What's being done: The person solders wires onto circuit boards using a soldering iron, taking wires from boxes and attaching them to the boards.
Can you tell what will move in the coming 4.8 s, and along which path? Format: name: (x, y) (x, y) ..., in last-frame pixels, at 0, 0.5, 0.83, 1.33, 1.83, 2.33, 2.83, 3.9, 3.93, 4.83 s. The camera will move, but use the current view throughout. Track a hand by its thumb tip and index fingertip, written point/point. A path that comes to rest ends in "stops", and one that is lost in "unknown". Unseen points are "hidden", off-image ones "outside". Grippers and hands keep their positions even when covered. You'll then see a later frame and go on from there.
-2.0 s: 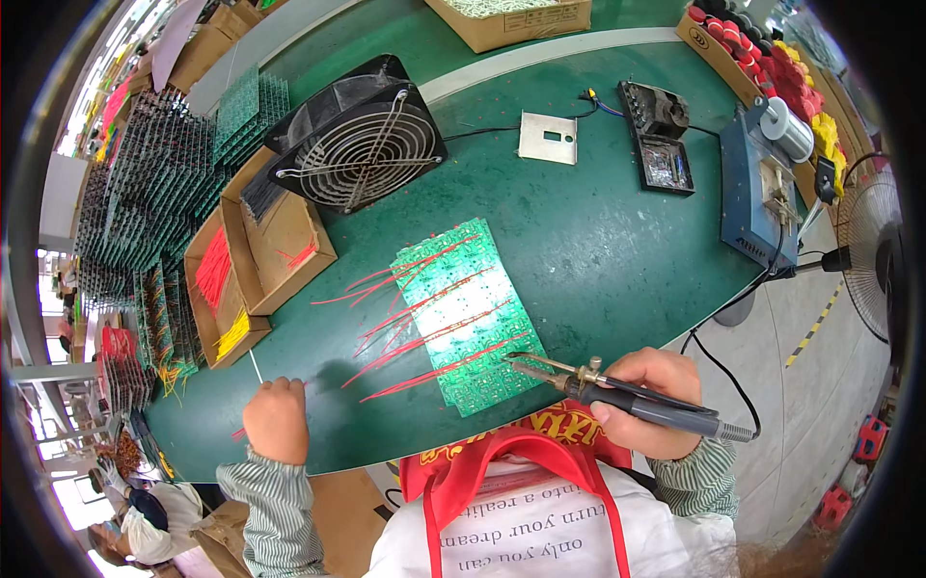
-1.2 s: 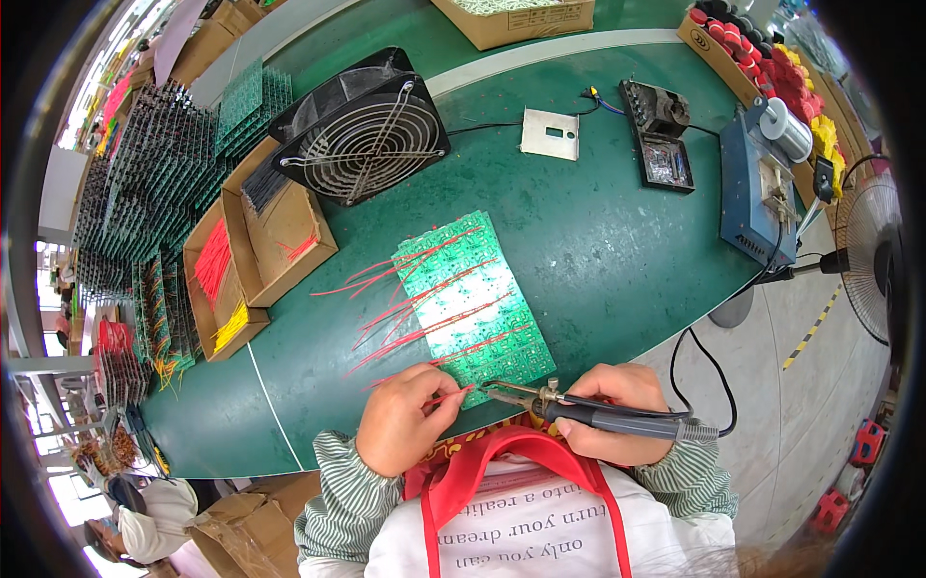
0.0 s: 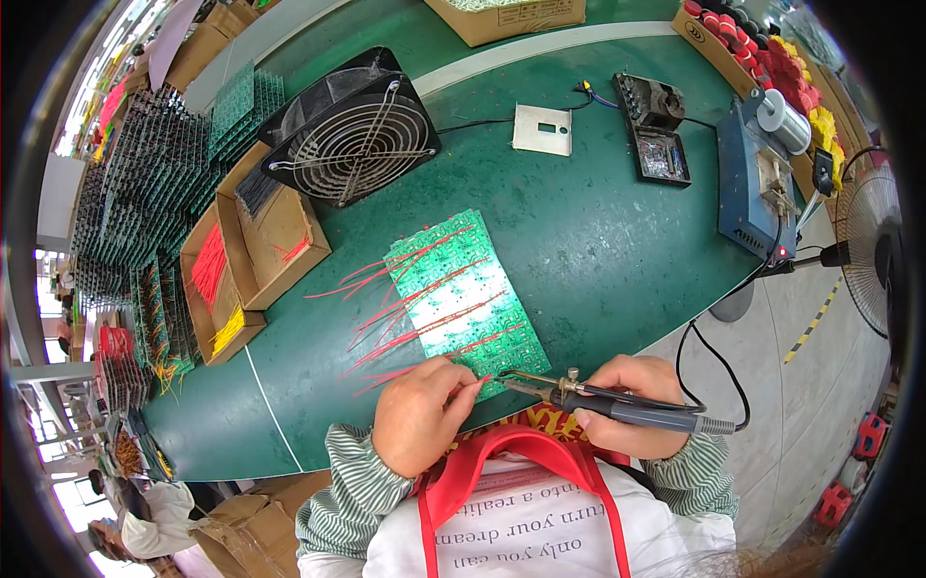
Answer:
soldering iron: (616, 407) (634, 404) (644, 402) (640, 396) (665, 395) (662, 388) (662, 388) (637, 322) (635, 319) (610, 303)
small bunch of red wires: (477, 381) (470, 374) (497, 374) (501, 372) (493, 352) (526, 358) (529, 359) (471, 394) stops
left hand: (475, 388)/(467, 385) (463, 383)/(457, 381) (494, 381)/(486, 377) (500, 376)/(492, 375) (487, 368)/(484, 360) (524, 364)/(516, 362) (527, 365)/(519, 362) (223, 294)/(217, 292) (216, 284)/(211, 282) (247, 315)/(243, 310)
right hand: (581, 416)/(596, 395) (595, 410)/(611, 392) (609, 408)/(623, 390) (605, 404)/(621, 387) (630, 401)/(646, 381) (630, 394)/(646, 378) (628, 394)/(645, 378) (602, 324)/(620, 311) (599, 323)/(618, 309) (575, 307)/(596, 292)

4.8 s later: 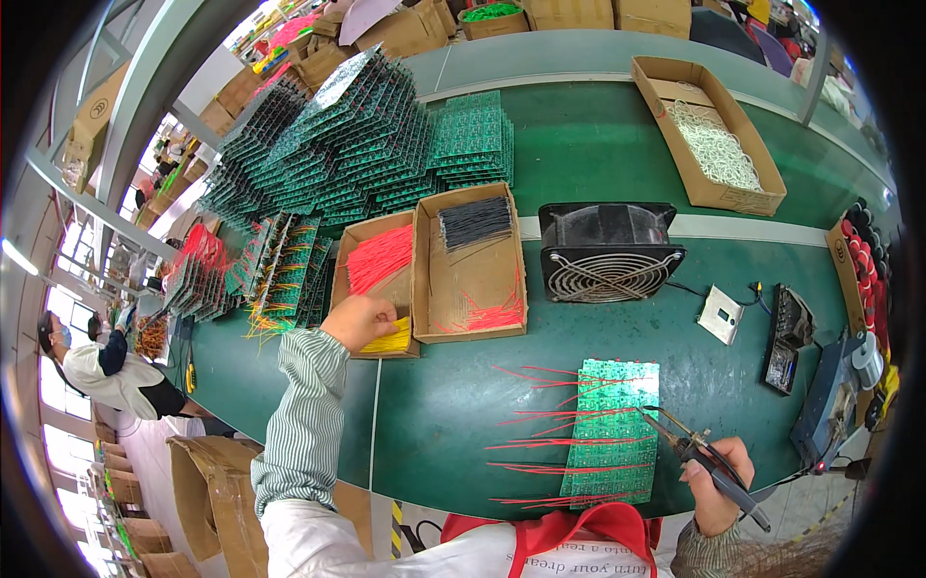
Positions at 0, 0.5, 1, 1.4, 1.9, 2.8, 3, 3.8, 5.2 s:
soldering iron: (712, 470) (713, 476) (718, 480) (715, 474) (712, 465) (693, 444) (696, 443) (690, 438) (720, 441)
small bunch of yellow wires: hidden (394, 302) (314, 287) (302, 315) (596, 392) (572, 387) (579, 381) (565, 379) (581, 343)
left hand: (393, 328)/(390, 321) (388, 307)/(385, 301) (366, 295)/(366, 296) (372, 299)/(371, 294) (590, 400)/(590, 389) (580, 399)/(574, 387) (581, 390)/(577, 379) (575, 392)/(567, 382) (581, 354)/(579, 343)
right hand: (690, 464)/(706, 458) (691, 470)/(705, 464) (697, 474)/(711, 466) (689, 469)/(704, 458) (681, 455)/(695, 442) (663, 437)/(676, 426) (666, 436)/(679, 426) (659, 431)/(671, 419) (691, 434)/(702, 423)

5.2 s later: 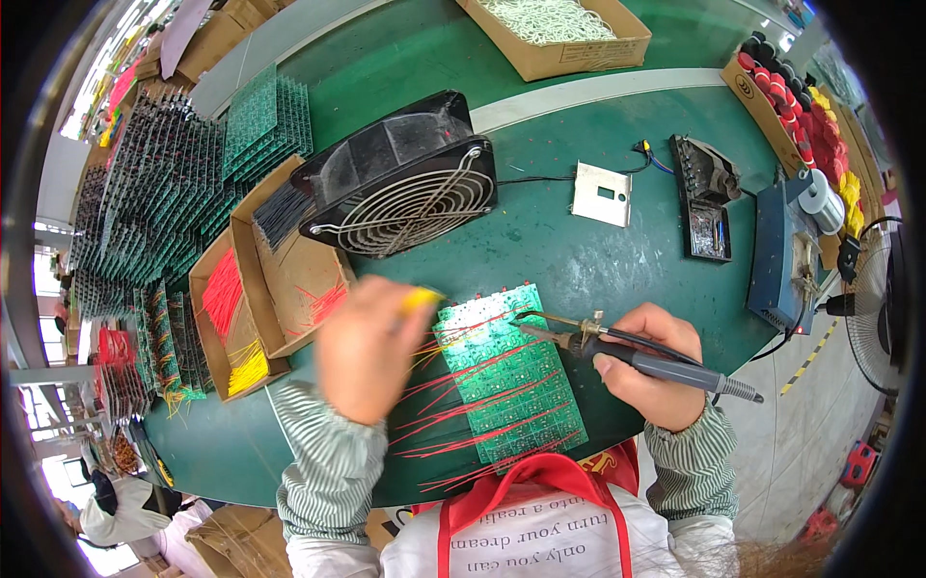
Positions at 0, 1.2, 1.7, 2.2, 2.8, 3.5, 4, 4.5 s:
soldering iron: (644, 361) (645, 360) (665, 358) (663, 350) (645, 406) (604, 408) (631, 405) (624, 400)
small bunch of yellow wires: (418, 299) (478, 320) (451, 300) (505, 306) (405, 348) (446, 375) (443, 370) (469, 369)
left hand: (424, 312)/(415, 300) (489, 330)/(482, 320) (450, 306)/(440, 295) (513, 318)/(501, 305) (417, 357)/(410, 348) (456, 383)/(450, 372) (438, 371)/(428, 361) (476, 374)/(469, 367)
right hand: (600, 364)/(611, 345) (603, 362)/(617, 342) (627, 360)/(638, 342) (621, 348)/(634, 331) (602, 409)/(618, 390) (560, 412)/(575, 393) (589, 409)/(604, 391) (585, 403)/(599, 386)

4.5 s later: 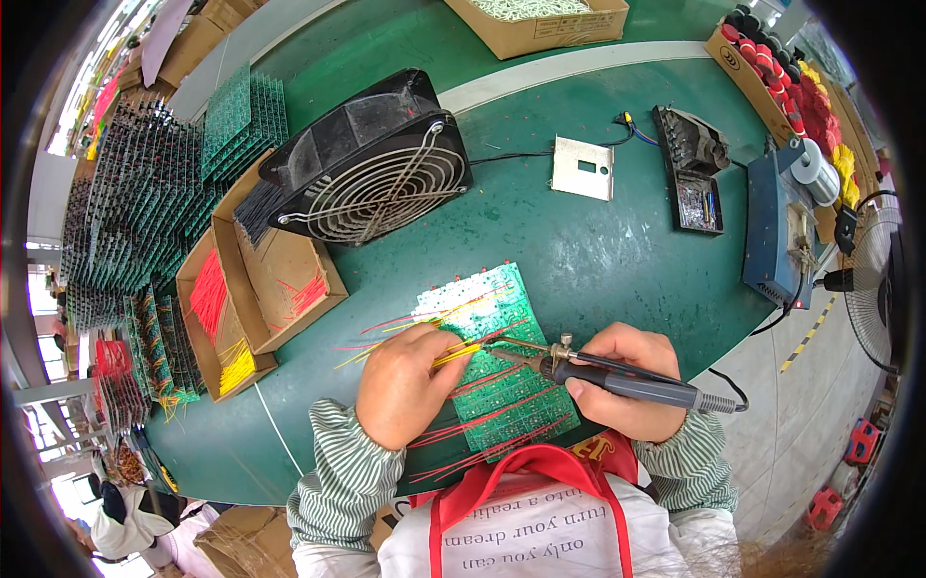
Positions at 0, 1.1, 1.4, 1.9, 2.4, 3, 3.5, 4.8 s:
soldering iron: (615, 381) (643, 374) (655, 376) (666, 371) (671, 373) (608, 423) (607, 422) (641, 414)
small bunch of yellow wires: (454, 354) (478, 339) (427, 313) (506, 327) (502, 327) (449, 390) (451, 389) (434, 372)
left hand: (461, 359)/(454, 351) (483, 347)/(475, 337) (421, 323)/(414, 313) (511, 337)/(502, 324) (504, 338)/(495, 327) (456, 399)/(446, 391) (458, 399)/(448, 392) (449, 385)/(438, 375)
right hand: (574, 385)/(589, 367) (603, 376)/(617, 357) (616, 377)/(630, 358) (629, 371)/(640, 352) (634, 374)/(649, 355) (566, 434)/(579, 414) (567, 430)/(579, 410) (599, 418)/(617, 402)

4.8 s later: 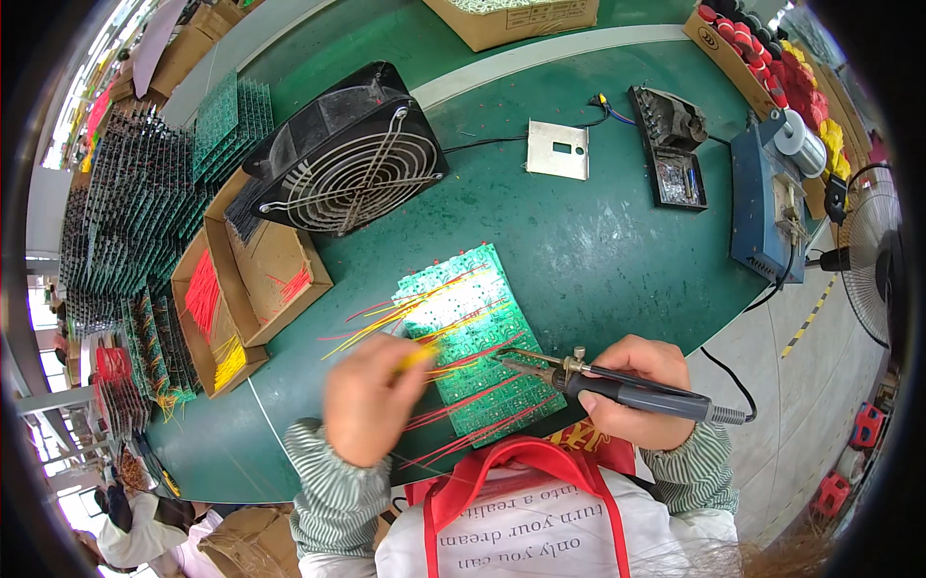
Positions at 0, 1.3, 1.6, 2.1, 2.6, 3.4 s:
soldering iron: (628, 392) (650, 386) (645, 388) (644, 383) (664, 381) (661, 378)
small bunch of yellow wires: (417, 355) (353, 313) (484, 350) (483, 348) (488, 346) (496, 346)
left hand: (432, 368)/(420, 359) (387, 333)/(377, 325) (483, 363)/(473, 350) (488, 360)/(475, 352) (473, 349)/(469, 337) (504, 354)/(491, 350)
right hand: (584, 397)/(601, 380) (610, 390)/(625, 371) (602, 391)/(619, 373) (604, 389)/(619, 370) (632, 384)/(647, 367) (623, 379)/(638, 360)

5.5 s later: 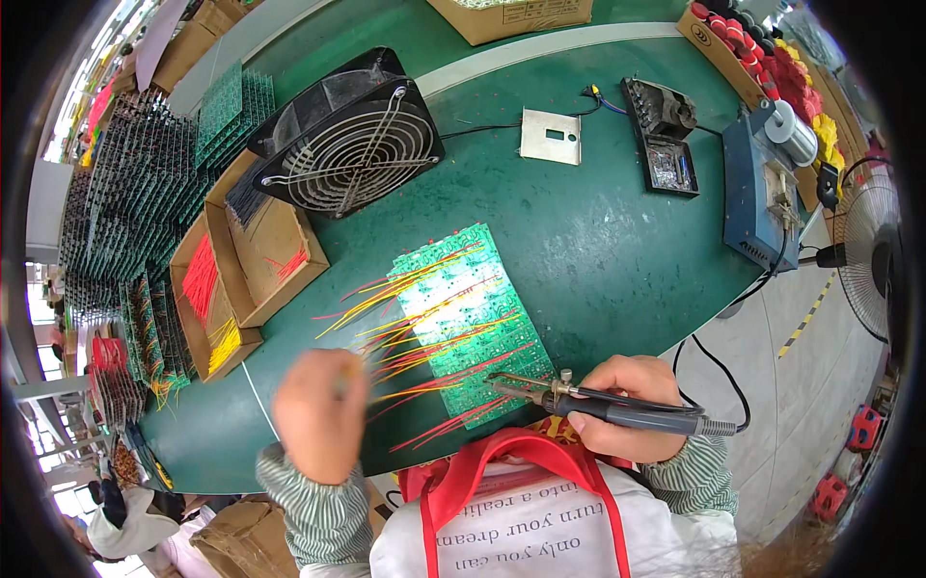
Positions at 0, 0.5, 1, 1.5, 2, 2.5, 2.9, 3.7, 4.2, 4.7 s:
soldering iron: (616, 410) (624, 402) (635, 399) (646, 395) (657, 391) (670, 388) (664, 383) (627, 446) (606, 441) (633, 430)
small bunch of yellow wires: (344, 379) (461, 379) (406, 361) (487, 368) (473, 377) (508, 355) (511, 352) (468, 417) stops
left hand: (378, 379)/(369, 374) (470, 384)/(461, 380) (417, 374)/(407, 370) (493, 374)/(485, 367) (479, 376)/(470, 367) (513, 363)/(506, 355) (517, 361)/(508, 353) (462, 428)/(461, 420) stops

